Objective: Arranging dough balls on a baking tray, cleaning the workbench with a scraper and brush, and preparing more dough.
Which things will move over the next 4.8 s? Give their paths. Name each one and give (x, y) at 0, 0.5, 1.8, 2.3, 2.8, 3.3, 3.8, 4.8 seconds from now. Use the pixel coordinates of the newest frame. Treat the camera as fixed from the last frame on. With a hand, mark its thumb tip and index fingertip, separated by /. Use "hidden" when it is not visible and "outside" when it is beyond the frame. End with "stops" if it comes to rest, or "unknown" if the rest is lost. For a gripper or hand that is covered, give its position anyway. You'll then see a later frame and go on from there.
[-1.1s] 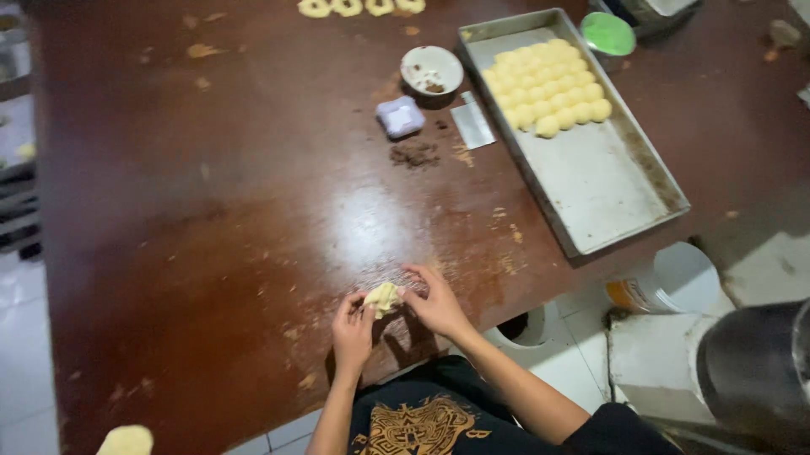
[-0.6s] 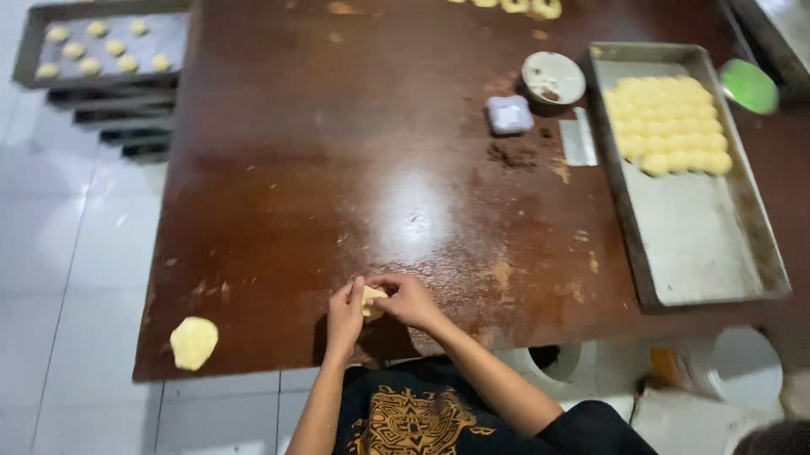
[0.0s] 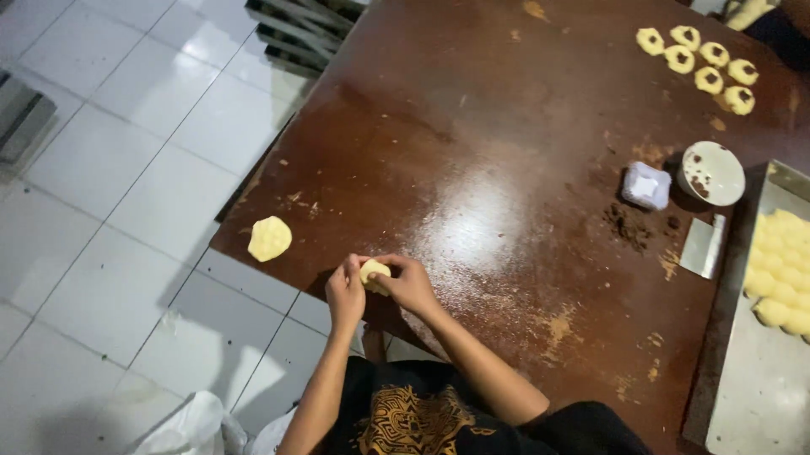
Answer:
flattened yellow dough piece: (373, 273) (332, 244) (328, 217) hidden hidden hidden (307, 192) (307, 192)
yellow dough piece: (771, 312) (771, 312) (771, 312) (768, 290) (762, 313) (563, 339) (453, 267) (397, 247)
left hand: (353, 256)/(363, 258) (317, 227)/(327, 239) (343, 238)/(311, 210) unknown
right hand: (374, 276)/(375, 263) (354, 218)/(348, 245) (685, 320)/(694, 311) (772, 292)/(764, 302) (779, 317)/(781, 321) (581, 347)/(577, 335) (480, 274)/(478, 261) (403, 255)/(411, 230)

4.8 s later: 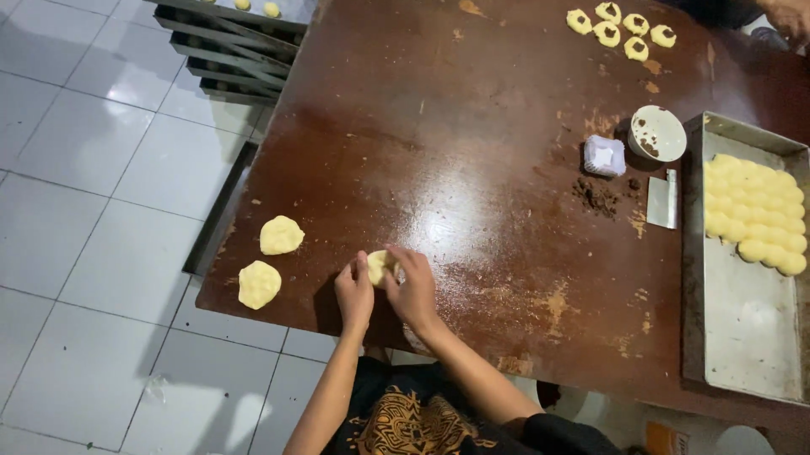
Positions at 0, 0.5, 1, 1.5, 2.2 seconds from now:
yellow dough piece: (378, 267) (378, 278) (346, 252) (290, 188) (332, 200)
left hand: (359, 253)/(369, 263) (365, 255)/(366, 267) (335, 232)/(344, 240) (285, 212)/(276, 196) (323, 216)/(305, 192)
right hand: (386, 273)/(389, 247) (400, 262)/(400, 243) (357, 220)/(356, 245) (307, 225)/(302, 194) (544, 302)/(549, 285)

